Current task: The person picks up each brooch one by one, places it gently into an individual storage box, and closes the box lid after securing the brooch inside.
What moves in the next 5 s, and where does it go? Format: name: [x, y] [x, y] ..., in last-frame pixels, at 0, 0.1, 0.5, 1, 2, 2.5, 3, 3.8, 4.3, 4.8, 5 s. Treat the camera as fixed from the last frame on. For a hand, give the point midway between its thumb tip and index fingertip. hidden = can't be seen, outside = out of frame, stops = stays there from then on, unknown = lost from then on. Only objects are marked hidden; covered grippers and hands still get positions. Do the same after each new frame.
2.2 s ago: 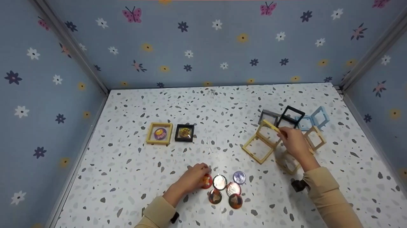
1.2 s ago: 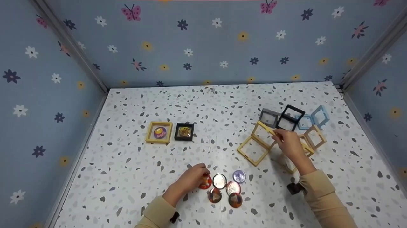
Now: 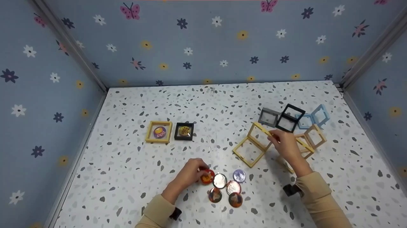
red-orange round brooch: [207, 177] [209, 175] [218, 167] [231, 156] [245, 149] stops
left hand: [205, 169] [206, 167] [214, 159] [226, 148] [241, 141] [241, 141] [240, 140] [230, 146] stops
right hand: [263, 132] [263, 132] [263, 131] [263, 132] [263, 131] [263, 132] [263, 131] [261, 133] [254, 139] [244, 149] [243, 152]

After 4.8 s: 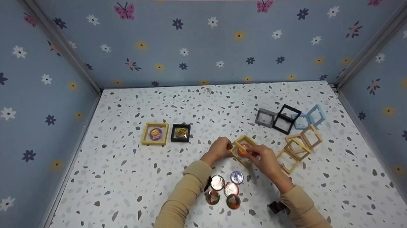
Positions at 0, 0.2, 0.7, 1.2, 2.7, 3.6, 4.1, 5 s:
red-orange round brooch: [244, 150] [244, 150] [244, 150] [244, 150] [233, 143] [216, 135] [209, 133] [206, 133]
large yellow frame box: [245, 150] [246, 151] [246, 150] [246, 150] [235, 143] [217, 135] [210, 133] [207, 132]
left hand: [228, 149] [228, 149] [229, 148] [228, 149] [212, 157] [213, 181] [211, 187] [212, 185]
right hand: [242, 150] [240, 154] [237, 159] [237, 159] [230, 151] [215, 141] [209, 139] [205, 138]

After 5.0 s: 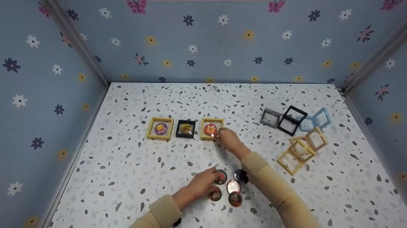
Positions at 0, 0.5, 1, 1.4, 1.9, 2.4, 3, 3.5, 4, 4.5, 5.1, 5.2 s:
dark green brooch with orange figure: [220, 177] [220, 177] [220, 177] [220, 177] [220, 177] [221, 174] [221, 169] [223, 168] [226, 166] [230, 162] [235, 156] [236, 154]
small yellow frame box: [296, 158] [296, 158] [296, 158] [296, 158] [296, 158] [296, 158] [295, 158] [286, 155] [272, 154] [260, 151] [247, 150] [246, 150]
left hand: [215, 182] [216, 173] [218, 175] [218, 174] [217, 174] [218, 172] [219, 166] [221, 164] [224, 163] [228, 158] [233, 153] [234, 152]
right hand: [210, 135] [219, 135] [241, 138] [270, 140] [294, 141] [305, 145] [306, 147] [296, 147] [282, 144] [269, 142] [254, 139] [253, 139]

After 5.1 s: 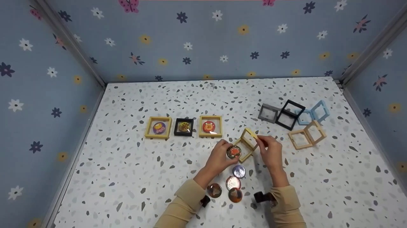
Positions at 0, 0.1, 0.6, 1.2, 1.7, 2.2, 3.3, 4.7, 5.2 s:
small yellow frame box: [245, 146] [244, 146] [240, 146] [240, 146] [240, 146] [240, 146] stops
right hand: [252, 135] [251, 135] [247, 135] [247, 135] [247, 134] [247, 134] [240, 141] [229, 155] [228, 155]

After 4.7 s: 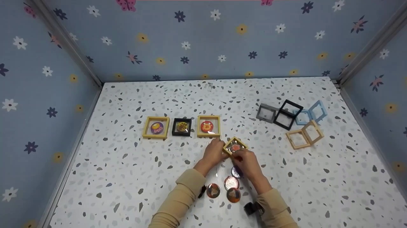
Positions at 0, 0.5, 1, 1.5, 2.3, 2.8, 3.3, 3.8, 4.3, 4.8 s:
dark green brooch with orange figure: [235, 148] [235, 148] [238, 144] [238, 136] [232, 125] stops
small yellow frame box: [235, 148] [235, 148] [238, 144] [238, 136] [233, 125] stops
left hand: [222, 149] [222, 149] [220, 147] [216, 153] [220, 179] [229, 181] [229, 183] [231, 189] [233, 194] [234, 194]
right hand: [227, 155] [226, 155] [234, 150] [236, 140] [229, 129] [226, 125] [241, 110] [258, 105] [267, 107] [271, 106]

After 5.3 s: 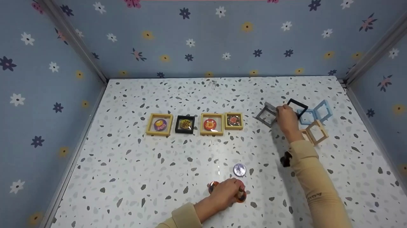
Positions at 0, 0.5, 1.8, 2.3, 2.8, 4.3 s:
gray frame box: [267, 115] [264, 120] [260, 138] [256, 145] [251, 149] [252, 150]
brown and orange round brooch: [240, 196] [239, 196] [240, 190] [238, 181] [236, 172] [247, 153]
left hand: [237, 192] [237, 191] [234, 185] [232, 177] [229, 167] [242, 147]
right hand: [272, 107] [270, 113] [266, 132] [262, 139] [258, 142] [258, 142]

